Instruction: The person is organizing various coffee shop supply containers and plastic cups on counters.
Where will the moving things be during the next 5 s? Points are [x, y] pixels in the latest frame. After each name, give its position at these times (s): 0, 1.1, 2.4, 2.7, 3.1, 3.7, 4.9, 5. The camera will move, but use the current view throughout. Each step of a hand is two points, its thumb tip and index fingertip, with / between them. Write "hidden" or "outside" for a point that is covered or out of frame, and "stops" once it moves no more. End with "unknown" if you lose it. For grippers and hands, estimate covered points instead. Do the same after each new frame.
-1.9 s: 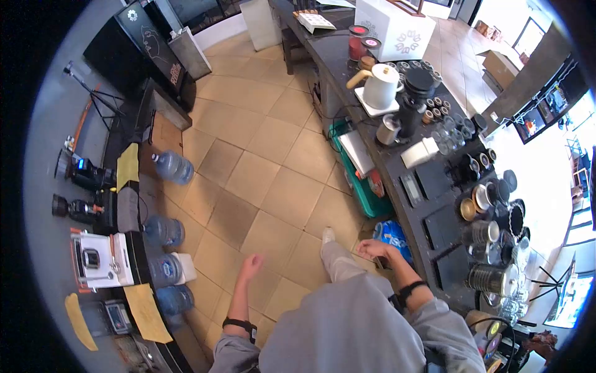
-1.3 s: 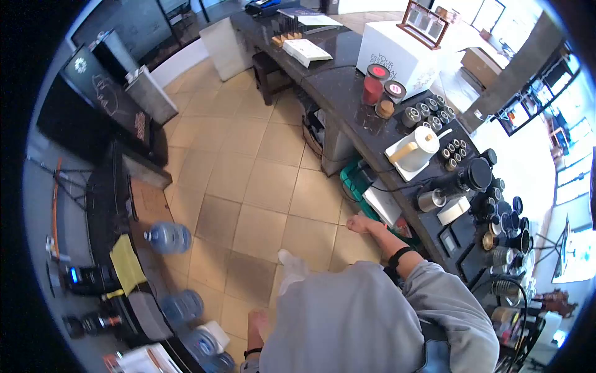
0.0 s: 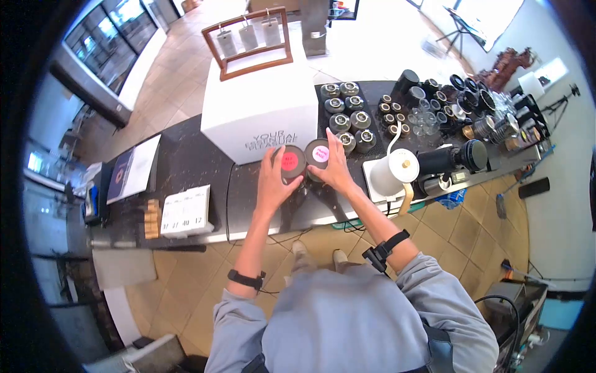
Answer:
red powder jar with red-labelled lid: [290, 163] [289, 180] [501, 224] [521, 193] [526, 166] [521, 151] stops
frappe base jar with pale pink-labelled lid: [319, 156] [336, 197] [503, 250] [523, 222] [536, 182] [529, 154] [525, 150] [525, 150]
left hand: [298, 178]/[282, 147] [300, 194]/[284, 158] [508, 234]/[515, 211] [527, 202]/[532, 181] [533, 174]/[534, 156] [529, 157]/[526, 140] [524, 155]/[521, 138] [524, 155]/[521, 138]
right hand: [311, 168]/[330, 129] [330, 212]/[350, 177] [502, 257]/[513, 243] [522, 227]/[531, 215] [534, 187]/[541, 175] [529, 160]/[531, 145] [524, 158]/[527, 145] [524, 157]/[527, 145]

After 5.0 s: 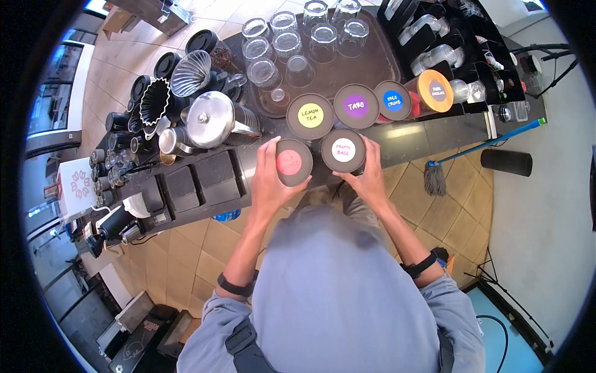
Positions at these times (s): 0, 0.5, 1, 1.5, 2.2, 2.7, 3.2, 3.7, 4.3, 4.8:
red powder jar with red-labelled lid: [292, 163] [295, 160] [295, 159] [292, 155] [287, 150] stops
frappe base jar with pale pink-labelled lid: [343, 151] [342, 150] [342, 149] [342, 149] [333, 144] stops
right hand: [337, 172]/[362, 134] [336, 171]/[360, 133] [337, 171]/[360, 133] [336, 172]/[360, 133] [355, 181]/[375, 148] [389, 270]/[385, 269] [319, 311]/[316, 309] [313, 327]/[311, 324] outside outside

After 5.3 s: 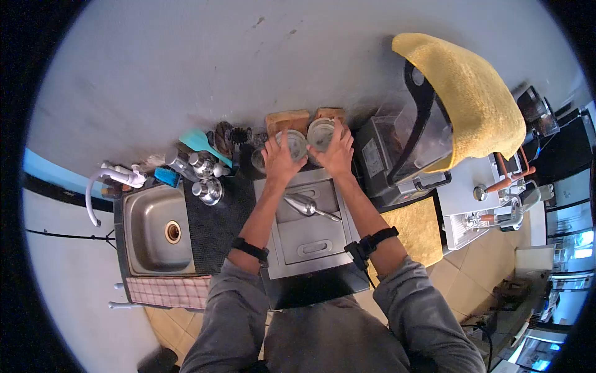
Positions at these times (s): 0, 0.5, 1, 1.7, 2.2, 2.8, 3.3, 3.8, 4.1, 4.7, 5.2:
round clear glass dish: [292, 145] [289, 145] [318, 230] [492, 307] [512, 302] [528, 312] [534, 319] [530, 335] [522, 345] [512, 350] [511, 351]
round clear glass dish: [323, 133] [324, 133] [358, 235] [483, 333] [499, 338] [513, 343] [521, 343] [519, 347] [512, 352] [506, 356] [506, 356]
left hand: [305, 161]/[284, 129] [306, 161]/[283, 127] [332, 246]/[306, 206] [483, 318]/[502, 296] [506, 310]/[519, 296] [525, 316]/[532, 310] [531, 321]/[537, 319] [528, 335]/[532, 338] [520, 344]/[523, 348] [511, 349]/[513, 353] [509, 349]/[511, 354]
right hand: [309, 150]/[337, 118] [313, 148]/[339, 115] [352, 258]/[371, 210] [476, 338]/[494, 330] [498, 337]/[504, 340] [515, 339]/[515, 348] [523, 339]/[521, 348] [521, 342]/[519, 352] [514, 348]/[512, 358] [508, 351]/[506, 362] [508, 351]/[506, 362]

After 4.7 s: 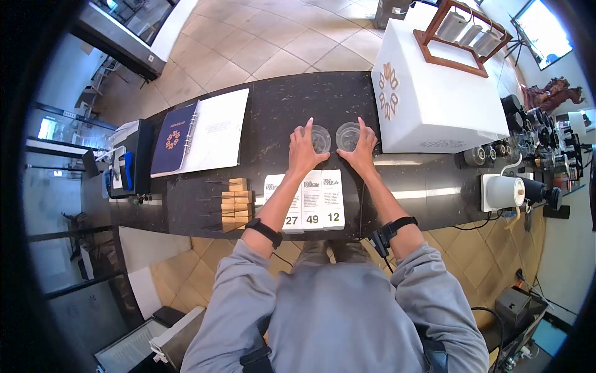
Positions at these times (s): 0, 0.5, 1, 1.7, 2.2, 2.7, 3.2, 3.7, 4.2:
left hand: [327, 156]/[309, 118] [328, 155]/[314, 117] [324, 160]/[305, 116] [401, 230]/[409, 212] [451, 285]/[450, 281] [428, 260]/[425, 261] [494, 282]/[491, 281] [505, 285]/[502, 284] [516, 304]/[515, 302]
right hand: [339, 151]/[361, 118] [337, 153]/[361, 118] [344, 157]/[366, 126] [410, 279]/[410, 273] [406, 328]/[408, 325] [419, 343]/[422, 340] [446, 340]/[448, 336] [472, 342]/[472, 340] [504, 349]/[503, 348]

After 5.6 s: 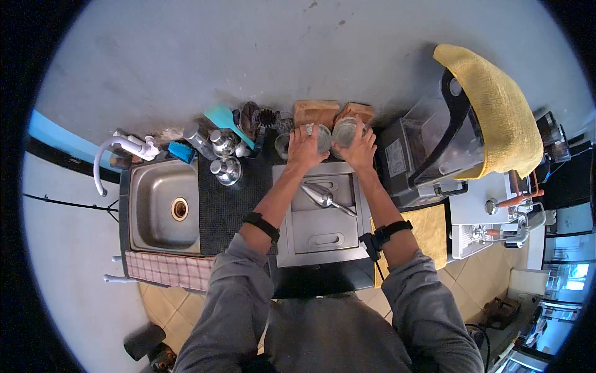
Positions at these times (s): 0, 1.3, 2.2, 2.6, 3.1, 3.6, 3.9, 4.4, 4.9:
round clear glass dish: [317, 139] [426, 294] [492, 331] [509, 332] [518, 339] [516, 352] [508, 365] outside outside
round clear glass dish: [348, 132] [427, 306] [468, 362] [489, 359] [501, 361] [506, 363] [500, 372] outside outside
left hand: [326, 156]/[314, 123] [423, 310]/[441, 277] [491, 337]/[502, 325] [507, 337]/[515, 331] [516, 342]/[522, 339] [515, 352]/[519, 353] [507, 365]/[512, 366] outside outside
right hand: [334, 146]/[358, 116] [414, 316]/[445, 301] [467, 360]/[474, 365] [489, 355]/[491, 364] [503, 358]/[502, 366] [508, 359]/[505, 369] [502, 367]/outside outside outside

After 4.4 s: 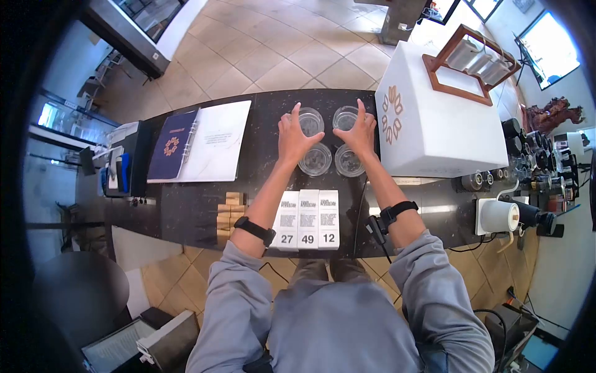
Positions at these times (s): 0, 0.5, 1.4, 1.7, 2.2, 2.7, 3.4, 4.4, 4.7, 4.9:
round clear glass dish: [350, 161] [350, 161] [350, 158] [350, 149] [350, 147] [352, 149] [352, 149] hidden hidden hidden
left hand: [321, 136]/[297, 103] [322, 123]/[304, 93] [325, 161]/[298, 134] [326, 174]/[307, 138] [323, 165]/[307, 131] [321, 150]/[296, 127] [351, 185]/[356, 178] [427, 278]/[423, 278] [466, 284]/[463, 286] [481, 288]/[478, 289]
right hand: [335, 132]/[361, 100] [336, 123]/[358, 93] [342, 174]/[361, 138] [341, 164]/[364, 130] [340, 163]/[364, 131] [342, 169]/[368, 142] [397, 233]/[393, 239] [386, 346]/[384, 344] [412, 350]/[411, 347] [446, 353]/[445, 351]

